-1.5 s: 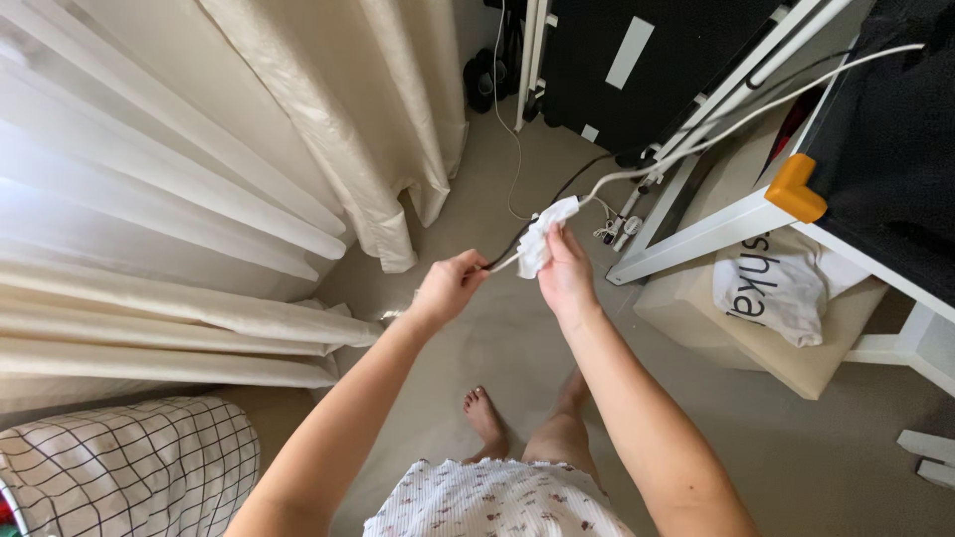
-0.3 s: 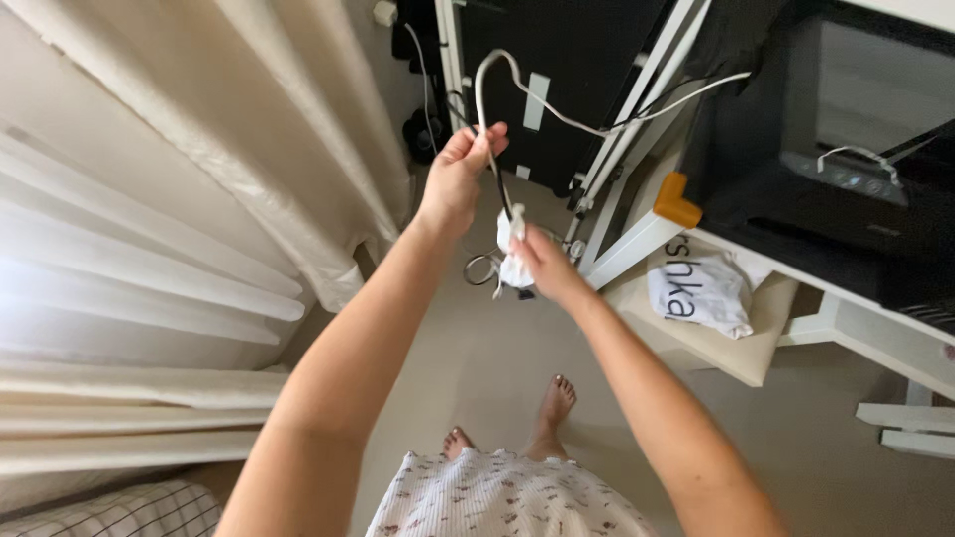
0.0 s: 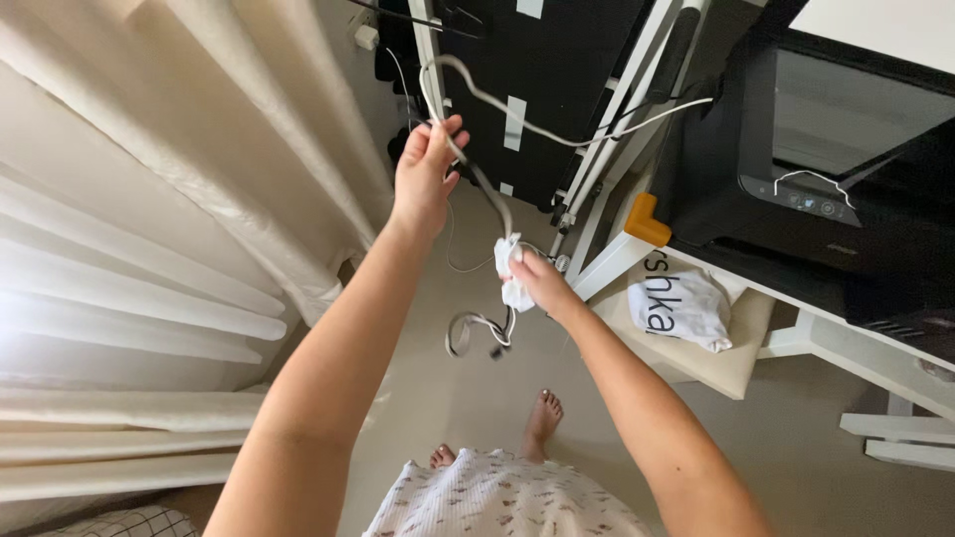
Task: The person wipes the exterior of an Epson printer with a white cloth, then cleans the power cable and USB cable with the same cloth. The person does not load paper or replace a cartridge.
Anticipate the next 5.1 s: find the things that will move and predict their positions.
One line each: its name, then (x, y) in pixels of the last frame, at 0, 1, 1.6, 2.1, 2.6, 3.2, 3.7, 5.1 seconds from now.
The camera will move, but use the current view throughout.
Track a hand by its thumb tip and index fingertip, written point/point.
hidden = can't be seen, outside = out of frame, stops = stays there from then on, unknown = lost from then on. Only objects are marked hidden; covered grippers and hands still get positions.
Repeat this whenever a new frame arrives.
white cloth: (512, 273) (516, 241) (535, 274) (532, 257) (516, 267) (529, 267) (545, 255) (530, 182)
black and white cables: (475, 172) (493, 193) (480, 194) (504, 243) (497, 209) (511, 238) (496, 237) (485, 154)
left hand: (438, 128)/(449, 130) (505, 183)/(505, 184) (452, 158)/(457, 155) (511, 210)/(518, 218) (490, 179)/(495, 185) (516, 221)/(523, 228) (502, 199)/(506, 207) (508, 142)/(504, 146)
right hand: (511, 259)/(499, 257) (510, 223)/(504, 227) (531, 264)/(525, 264) (524, 231)/(518, 246) (514, 263)/(505, 262) (524, 241)/(512, 249) (563, 238)/(544, 232) (532, 186)/(519, 155)

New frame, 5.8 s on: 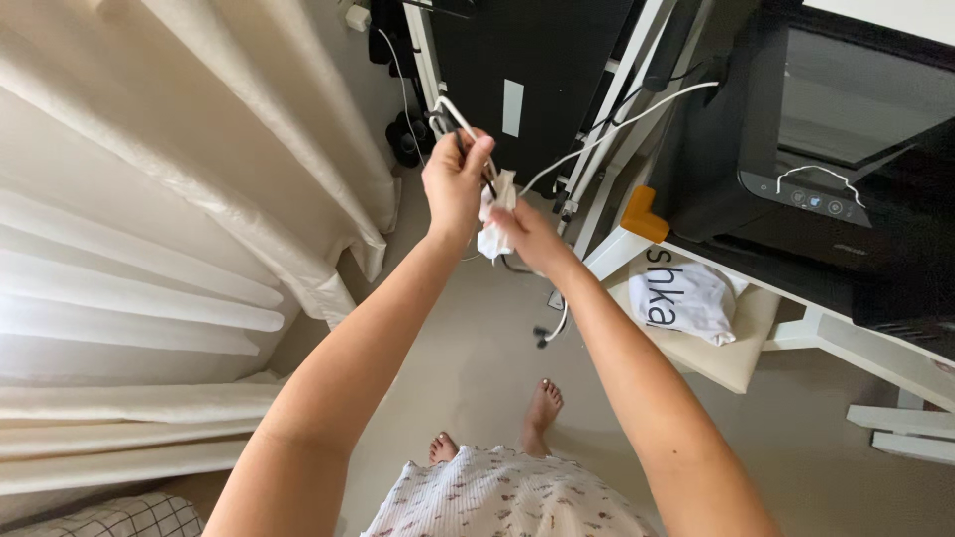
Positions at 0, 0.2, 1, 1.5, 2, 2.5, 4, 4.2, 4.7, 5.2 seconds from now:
white cloth: (497, 218) (511, 281) (495, 228) (496, 296) (511, 262) (512, 283) (533, 306) (527, 304) (525, 257) (552, 253)
black and white cables: (477, 161) (472, 180) (479, 165) (462, 186) (492, 248) (494, 218) (484, 228) (479, 225) (487, 242) (495, 248)
left hand: (489, 139)/(485, 143) (445, 104)/(446, 111) (498, 148)/(495, 157) (438, 94)/(442, 108) (496, 209)/(502, 219) (494, 177)/(499, 187) (473, 179)/(474, 190) (456, 178)/(460, 183) (493, 228)/(498, 229) (496, 226)/(501, 230)
right hand: (496, 214)/(487, 214) (507, 277)/(503, 275) (492, 202)/(473, 201) (495, 283)/(484, 288) (503, 236)/(492, 246) (507, 260)/(495, 273) (520, 289)/(512, 297) (519, 290)/(512, 296) (546, 234)/(517, 237) (567, 243)/(545, 232)

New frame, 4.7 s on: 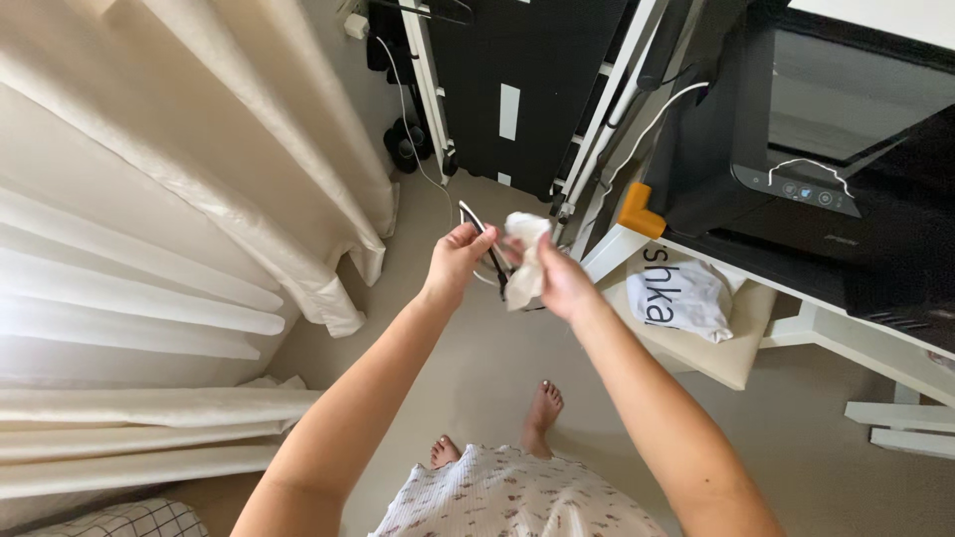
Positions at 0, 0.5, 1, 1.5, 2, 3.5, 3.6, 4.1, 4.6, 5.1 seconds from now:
white cloth: (524, 258) (551, 254) (501, 238) (522, 254) (520, 252) (539, 232) (533, 234) (515, 247) (511, 246) (560, 251)
black and white cables: (486, 243) (495, 249) (475, 236) (486, 230) (483, 241) (481, 220) (480, 217) (475, 213) (477, 221) (488, 230)
left hand: (493, 229)/(497, 230) (495, 227)/(500, 231) (492, 220)/(491, 220) (485, 200)/(483, 209) (469, 189)/(474, 202) (482, 213)/(485, 205) (485, 215)/(485, 207) (497, 222)/(494, 215) (496, 230)/(494, 223) (491, 230)/(493, 223)
right hand: (545, 235)/(516, 239) (566, 243)/(544, 233) (518, 237)/(504, 235) (534, 250)/(531, 230) (527, 251)/(526, 233) (541, 236)/(541, 214) (536, 245)/(537, 219) (510, 249)/(516, 237) (516, 240)/(522, 235) (564, 242)/(546, 237)

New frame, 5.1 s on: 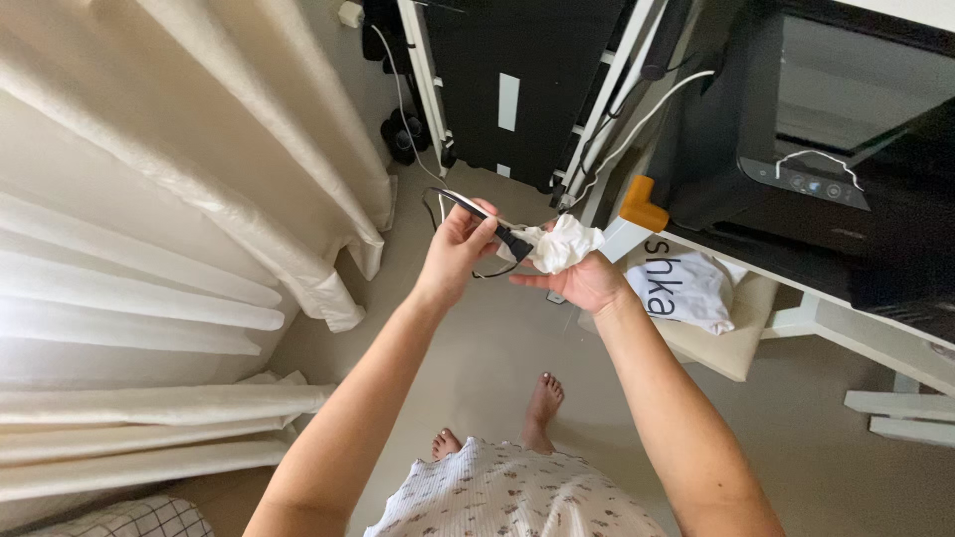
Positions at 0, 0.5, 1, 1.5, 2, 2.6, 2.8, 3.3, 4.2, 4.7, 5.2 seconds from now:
white cloth: (561, 245) (523, 251) (520, 245) (543, 247) (553, 274) (528, 247) (514, 259) (507, 262) (514, 259) (515, 245) (541, 257)
black and white cables: (488, 224) (476, 209) (472, 209) (480, 224) (463, 228) (480, 215) (475, 219) (478, 218) (479, 221) stops
left hand: (491, 224)/(492, 217) (502, 222)/(497, 214) (502, 223)/(497, 215) (487, 222)/(487, 213) (477, 217)/(459, 225) (484, 227)/(484, 222) (485, 225)/(483, 221) (501, 239)/(486, 234) (492, 240)/(478, 230) (491, 239)/(477, 228) (498, 246)/(484, 223)
right hand: (565, 235)/(546, 231) (524, 257)/(528, 236) (522, 237)/(531, 233) (547, 234)/(538, 232) (565, 257)/(556, 257) (529, 257)/(521, 229) (508, 256)/(510, 243) (517, 251)/(517, 241) (511, 263)/(515, 239) (524, 236)/(524, 230) (531, 246)/(525, 237)

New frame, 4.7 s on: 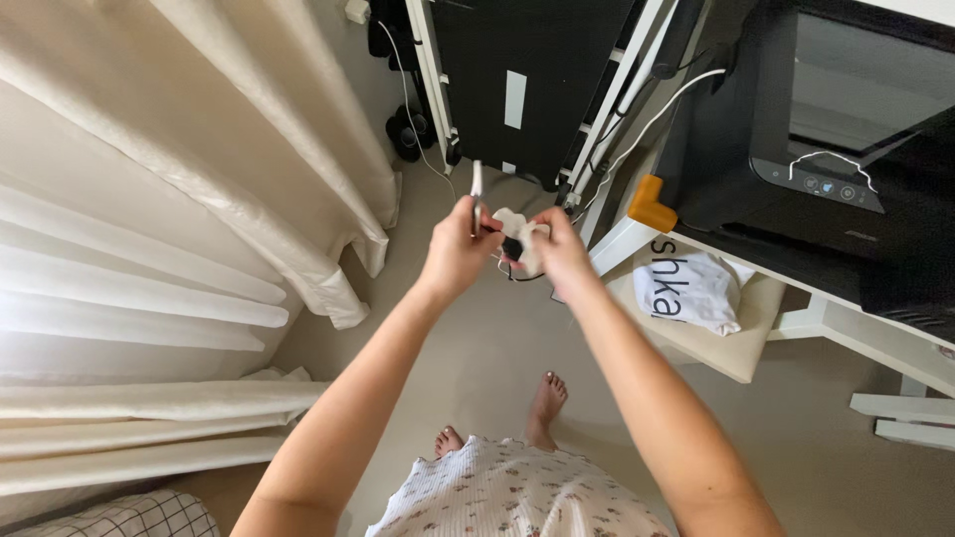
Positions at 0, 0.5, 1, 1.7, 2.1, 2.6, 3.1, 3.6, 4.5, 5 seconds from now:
white cloth: (521, 242) (547, 254) (557, 239) (545, 274) (550, 276) (573, 241) (554, 282) (557, 262) (550, 257) (595, 293)
black and white cables: (485, 224) (491, 219) (487, 222) (479, 220) (477, 227) (476, 221) (480, 219) (475, 220) (510, 256) (567, 259)
left hand: (497, 235)/(484, 224) (504, 242)/(491, 218) (496, 247)/(480, 221) (496, 239)/(475, 219) (489, 243)/(471, 224) (490, 240)/(467, 219) (499, 234)/(475, 218) (489, 213)/(478, 203) (507, 235)/(528, 238) (581, 239)/(584, 252)
right hand: (530, 233)/(530, 226) (537, 243)/(532, 234) (563, 229)/(555, 210) (523, 275)/(530, 258) (531, 269)/(524, 260) (573, 246)/(560, 220) (543, 260)/(532, 245) (551, 245)/(548, 234) (551, 261)/(550, 240) (611, 290)/(622, 280)

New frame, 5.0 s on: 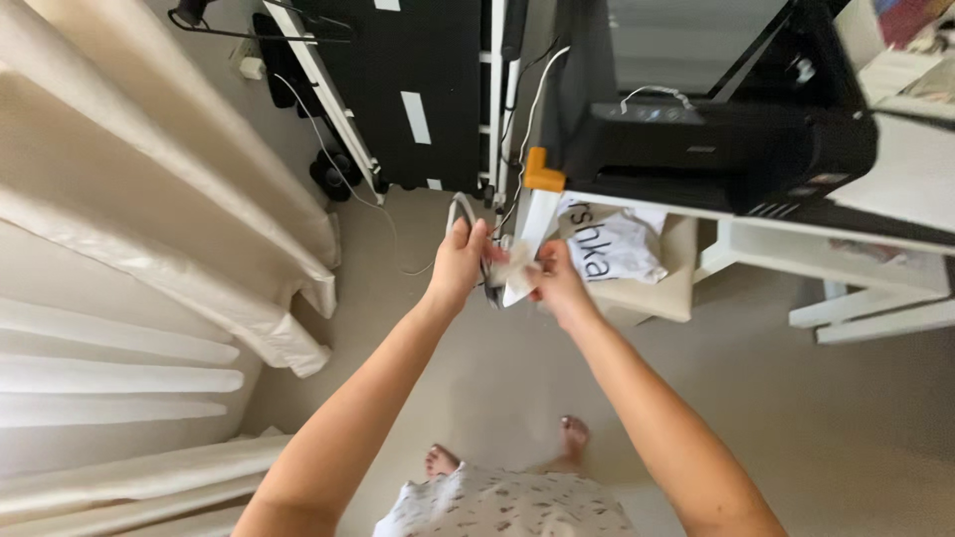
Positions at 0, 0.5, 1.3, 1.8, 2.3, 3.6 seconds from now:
white cloth: (515, 273) (694, 198) (690, 220) (684, 209) stops
black and white cables: (475, 246) (577, 280) (599, 286) (572, 296) (411, 283) (457, 266)
left hand: (481, 225)/(489, 236) (601, 251)/(597, 255) (628, 257)/(626, 263) (577, 242)/(588, 256) (443, 227)/(444, 209) (436, 212)/(466, 244)
right hand: (530, 267)/(537, 255) (675, 239)/(673, 217) (690, 232)/(683, 213) (583, 267)/(569, 228) (500, 323)/(494, 319) (460, 227)/(453, 215)

